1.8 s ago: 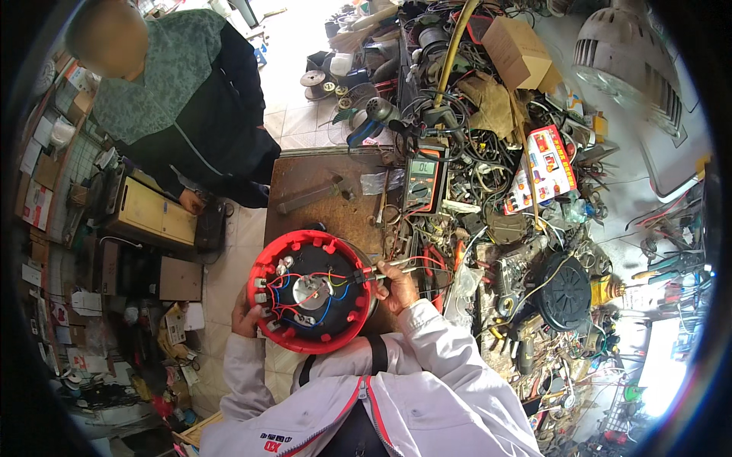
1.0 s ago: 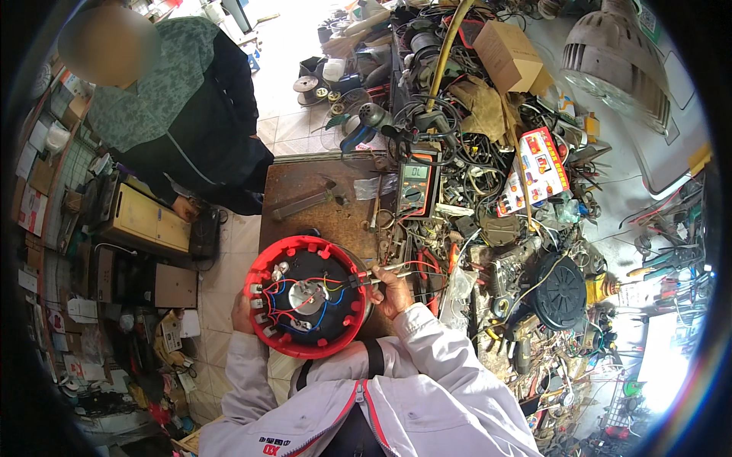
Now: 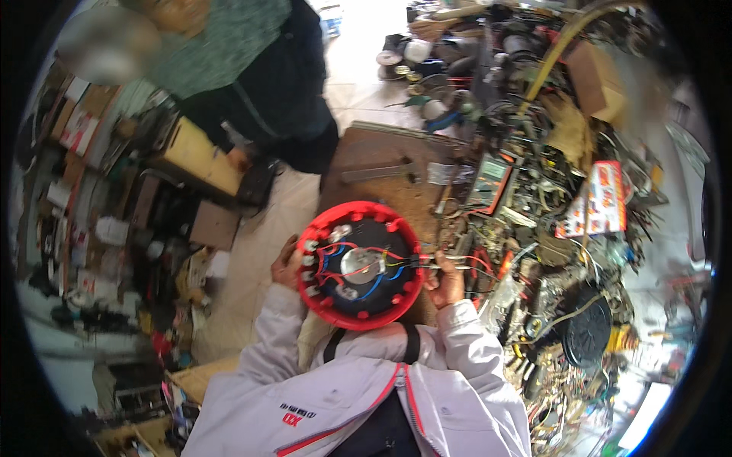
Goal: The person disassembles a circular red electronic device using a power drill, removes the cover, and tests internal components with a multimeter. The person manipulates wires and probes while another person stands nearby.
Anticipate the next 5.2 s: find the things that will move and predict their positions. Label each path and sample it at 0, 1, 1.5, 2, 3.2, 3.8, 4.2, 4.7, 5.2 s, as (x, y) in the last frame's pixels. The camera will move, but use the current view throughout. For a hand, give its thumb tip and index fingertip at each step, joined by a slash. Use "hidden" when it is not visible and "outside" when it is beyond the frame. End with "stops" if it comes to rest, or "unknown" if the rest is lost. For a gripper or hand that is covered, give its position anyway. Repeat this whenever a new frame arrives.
left hand: (296, 251)/(299, 242) (303, 279)/(306, 268) (302, 291)/(304, 279) (299, 289)/(305, 281) (308, 305)/(311, 294) (310, 305)/(303, 292) (312, 306)/(304, 294) (315, 305)/(312, 294) (310, 307)/(301, 293)

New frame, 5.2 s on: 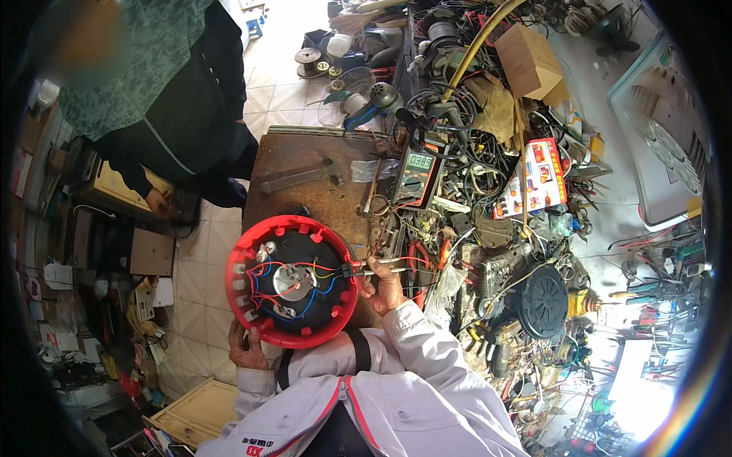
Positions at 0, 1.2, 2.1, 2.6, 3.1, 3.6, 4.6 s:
left hand: (253, 330)/(241, 317) (252, 328)/(249, 315) (260, 330)/(253, 317) (245, 307)/(240, 293) (240, 311)/(238, 298) (238, 313)/(238, 300) (231, 298)/(233, 283)

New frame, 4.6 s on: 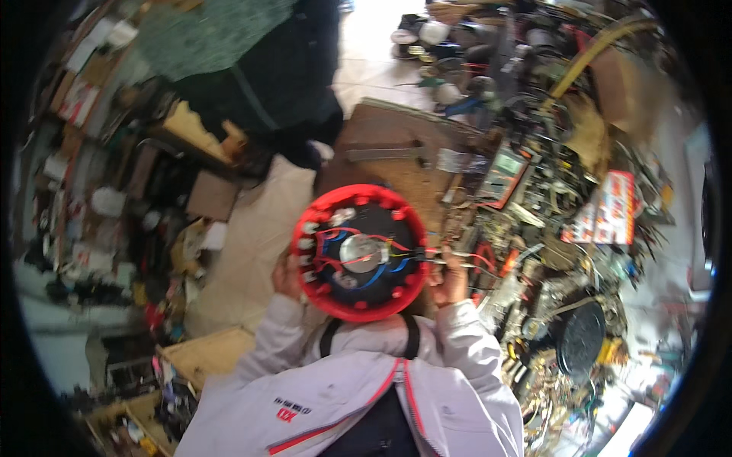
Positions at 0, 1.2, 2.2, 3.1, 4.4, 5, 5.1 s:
white power cord with plug: (532, 329) (532, 329) (532, 329) (532, 329) (538, 326) (492, 222) (455, 230)
left hand: (291, 257)/(295, 243) (283, 231)/(300, 224) (285, 234)/(296, 226) (282, 232)/(298, 228) (287, 243)/(299, 237) (356, 263)/(357, 249) (392, 287)/(389, 249)
right hand: (446, 250)/(442, 256) (441, 248)/(435, 257) (442, 250)/(436, 258) (436, 295)/(443, 295) (589, 303)/(590, 303) (515, 281)/(513, 268) (502, 284)/(499, 275)

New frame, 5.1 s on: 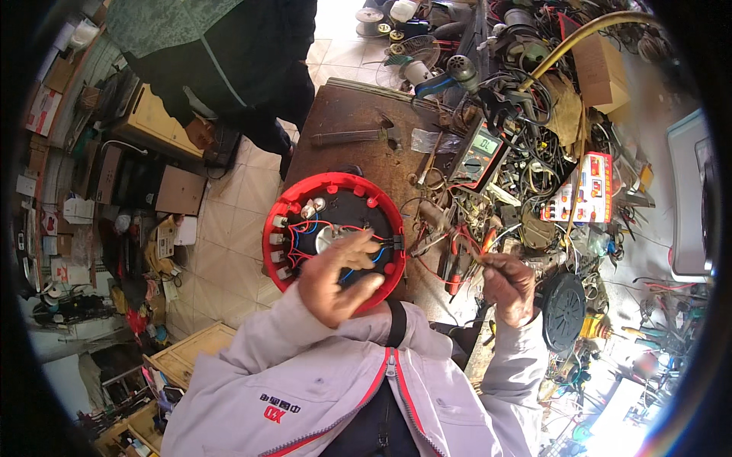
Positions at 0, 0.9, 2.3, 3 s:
white power cord with plug: (435, 216) (438, 244) (423, 241) (421, 241)
left hand: (374, 280)/(368, 241) (388, 263)/(397, 212) (394, 252)/(394, 221) (396, 252)/(392, 222)
right hand: (486, 271)/(482, 261) (443, 257)/(441, 250) (422, 252)/(419, 244) (419, 254)/(417, 245)

